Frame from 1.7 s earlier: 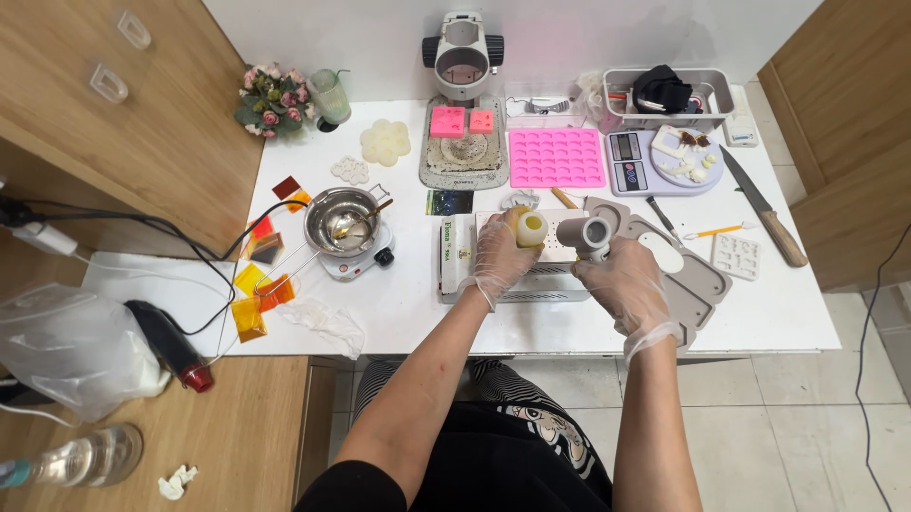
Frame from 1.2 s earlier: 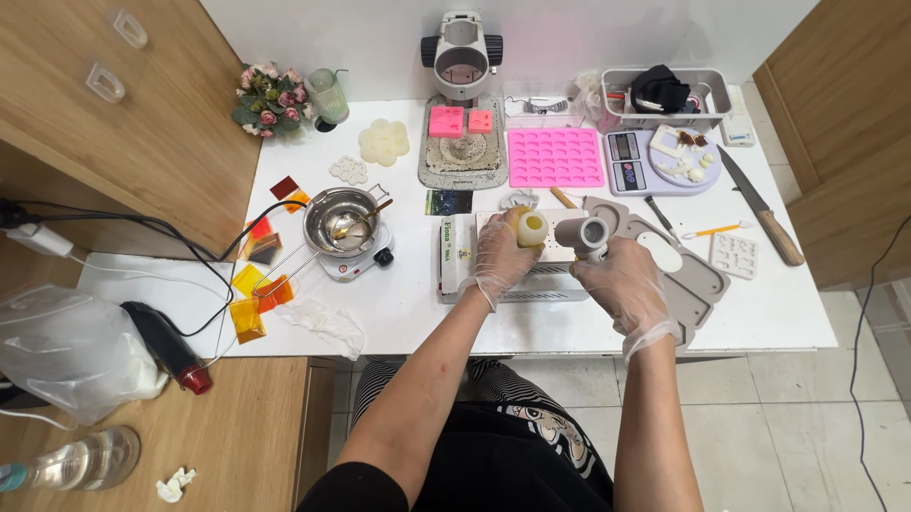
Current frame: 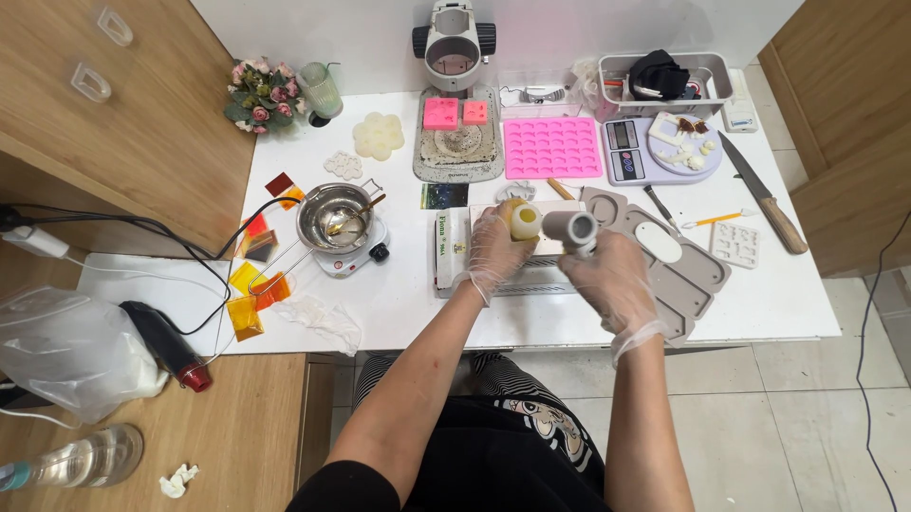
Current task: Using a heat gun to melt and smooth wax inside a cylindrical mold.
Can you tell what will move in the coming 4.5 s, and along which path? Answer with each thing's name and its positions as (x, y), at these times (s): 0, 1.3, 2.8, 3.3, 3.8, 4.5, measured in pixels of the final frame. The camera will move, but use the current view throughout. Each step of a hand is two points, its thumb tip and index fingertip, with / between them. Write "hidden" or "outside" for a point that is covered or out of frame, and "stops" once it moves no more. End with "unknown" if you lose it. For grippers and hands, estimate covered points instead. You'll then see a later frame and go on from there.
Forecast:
gray heat gun: (571, 229) (577, 231) (575, 226) (570, 191) stops
right hand: (564, 264)/(569, 258) (576, 271)/(582, 267) (566, 262)/(570, 262) (567, 235)/(575, 228) stops

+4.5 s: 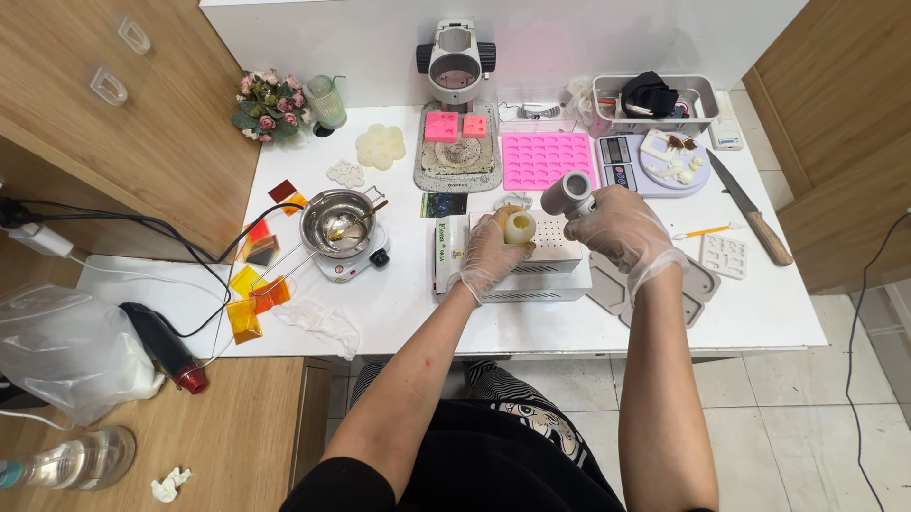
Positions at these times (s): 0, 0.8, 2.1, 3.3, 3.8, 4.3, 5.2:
gray heat gun: (568, 195) (563, 199) (561, 204) (559, 206) (559, 207) (564, 211) (569, 216)

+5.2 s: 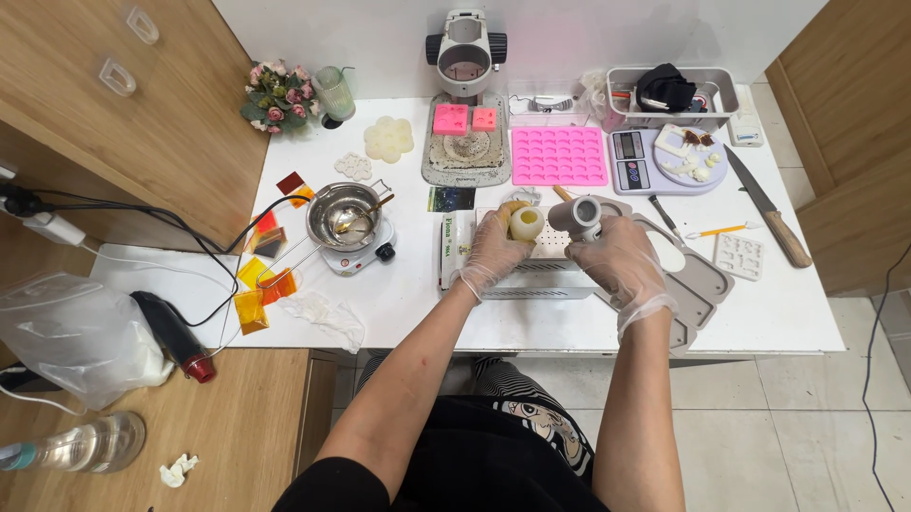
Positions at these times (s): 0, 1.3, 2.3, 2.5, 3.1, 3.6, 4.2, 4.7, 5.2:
translucent cylindrical mold with yellow wax: (527, 223) (451, 264) (450, 266) (447, 268) (455, 266) (458, 268) (468, 262) stops
gray heat gun: (576, 218) (498, 247) (505, 256) (497, 255) (505, 249) (517, 248) (519, 251) (520, 252) (526, 256)
left hand: (533, 246)/(528, 206) (480, 286)/(456, 235) (474, 289)/(458, 239) (476, 290)/(454, 242) (486, 294)/(467, 245) (495, 290)/(462, 246) (490, 290)/(475, 233) (503, 287)/(482, 245) (486, 288)/(466, 224)
right hand: (570, 252)/(577, 250) (505, 289)/(502, 277) (514, 301)/(511, 278) (512, 298)/(508, 286) (517, 291)/(514, 284) (524, 289)/(518, 280) (525, 288)/(527, 285) (528, 293)/(531, 289) (535, 296)/(535, 293)

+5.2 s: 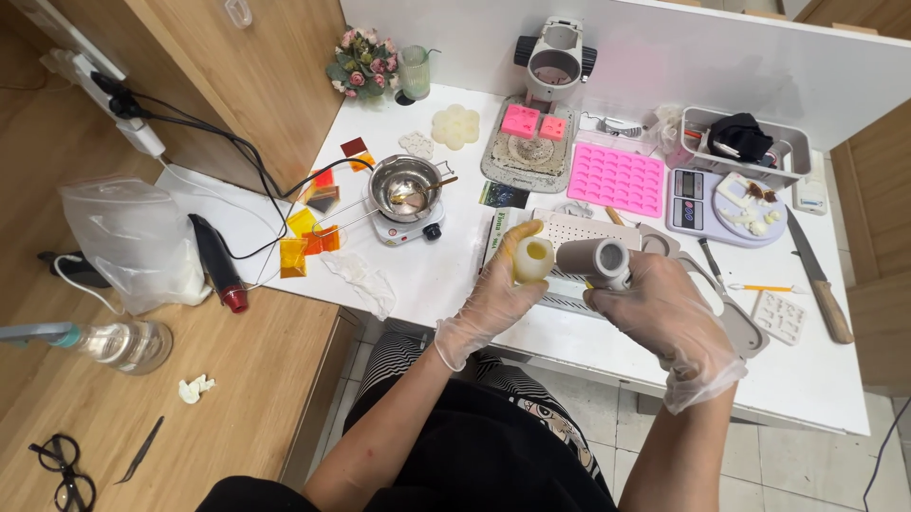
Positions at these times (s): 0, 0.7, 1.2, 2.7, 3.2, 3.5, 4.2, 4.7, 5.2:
gray heat gun: (595, 262) (583, 263) (581, 254) stops
left hand: (544, 285)/(538, 220) (559, 289)/(544, 245) (543, 282)/(531, 228) (550, 279)/(539, 234) (549, 282)/(533, 228) (549, 283)/(534, 231) (550, 280)/(539, 233) (548, 281)/(536, 241) (548, 283)/(533, 247)
right hand: (596, 302)/(595, 300) (590, 303)/(591, 302) (588, 294)/(583, 290) (575, 297)/(578, 288) (577, 295)/(579, 289) (577, 296)/(581, 291) (576, 291)/(579, 283) stops

